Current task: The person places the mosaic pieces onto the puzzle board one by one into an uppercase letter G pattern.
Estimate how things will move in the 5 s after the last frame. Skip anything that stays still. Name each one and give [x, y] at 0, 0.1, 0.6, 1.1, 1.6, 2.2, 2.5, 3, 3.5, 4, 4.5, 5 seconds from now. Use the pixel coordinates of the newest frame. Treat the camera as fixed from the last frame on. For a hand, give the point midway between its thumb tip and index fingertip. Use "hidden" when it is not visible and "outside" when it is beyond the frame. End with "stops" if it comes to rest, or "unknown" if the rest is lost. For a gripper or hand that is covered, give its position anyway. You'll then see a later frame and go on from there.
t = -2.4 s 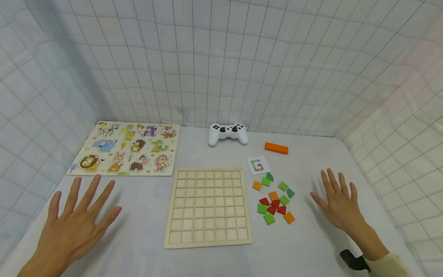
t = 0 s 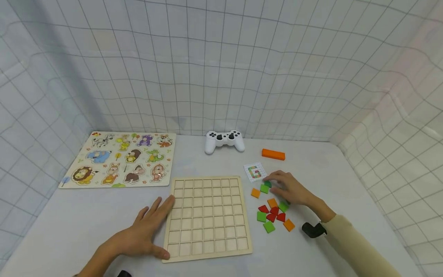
dark green quarter-circle tile: [268, 184] [267, 184] [269, 183] [271, 183] [263, 182] [243, 184] [233, 187] [220, 189] [216, 190] stops
right hand: [260, 186] [259, 186] [260, 186] [262, 185] [255, 183] [234, 185] [222, 187] [210, 191] [207, 193] [206, 193] [208, 192] [231, 193]

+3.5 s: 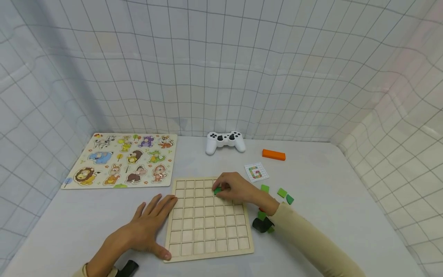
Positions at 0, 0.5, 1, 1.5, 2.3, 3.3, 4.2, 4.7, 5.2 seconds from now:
orange square tile: hidden hidden hidden hidden [273, 204] [273, 203] [268, 199] [250, 195] [227, 192]
right hand: [208, 193] [207, 193] [209, 192] [232, 192] [262, 203] [265, 202] [260, 198] [242, 194] [219, 190]

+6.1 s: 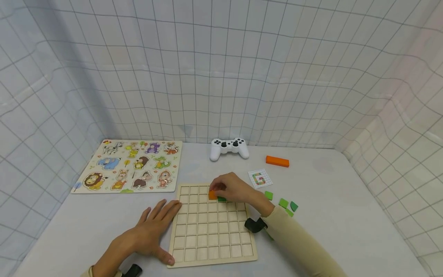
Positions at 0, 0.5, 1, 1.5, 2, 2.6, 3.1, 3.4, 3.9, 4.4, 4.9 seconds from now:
light green square tile: [269, 195] [269, 195] [269, 195] [269, 195] [269, 195] [268, 196] [268, 196] [268, 196] [268, 195] [264, 192] [252, 187]
right hand: [205, 193] [205, 196] [211, 195] [230, 197] [250, 195] [259, 198] [260, 197] [260, 197] [260, 196] [255, 193] [243, 189]

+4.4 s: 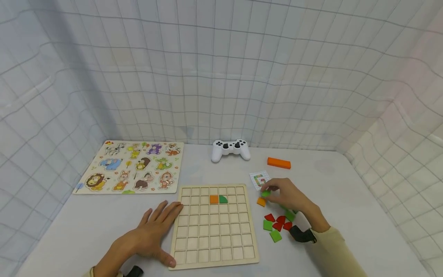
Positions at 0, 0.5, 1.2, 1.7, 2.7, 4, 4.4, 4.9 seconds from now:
light green square tile: [265, 194] [253, 189] [231, 192] [214, 197] [204, 200] stops
right hand: [256, 195] [245, 191] [222, 192] [204, 198] [194, 201] [231, 197] [264, 197] [286, 200]

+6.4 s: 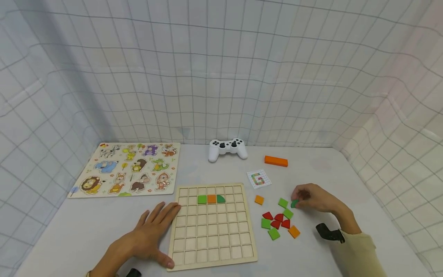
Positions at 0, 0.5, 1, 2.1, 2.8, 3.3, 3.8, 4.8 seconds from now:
dark green quarter-circle tile: [295, 203] [285, 199] [264, 194] [204, 195] [191, 199] stops
right hand: [287, 204] [279, 199] [257, 193] [197, 192] [184, 198] [185, 200] [192, 195] [268, 200]

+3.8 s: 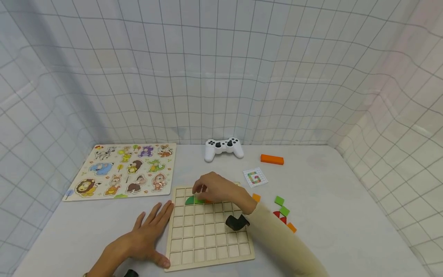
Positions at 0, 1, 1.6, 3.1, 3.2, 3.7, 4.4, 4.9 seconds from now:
light green square tile: [280, 201] hidden [279, 200] [265, 197] [260, 197] [241, 198] [211, 204] [196, 208]
right hand: [188, 195] [264, 199] [269, 201] [256, 199] [251, 199] [233, 200] [202, 206] [185, 211]

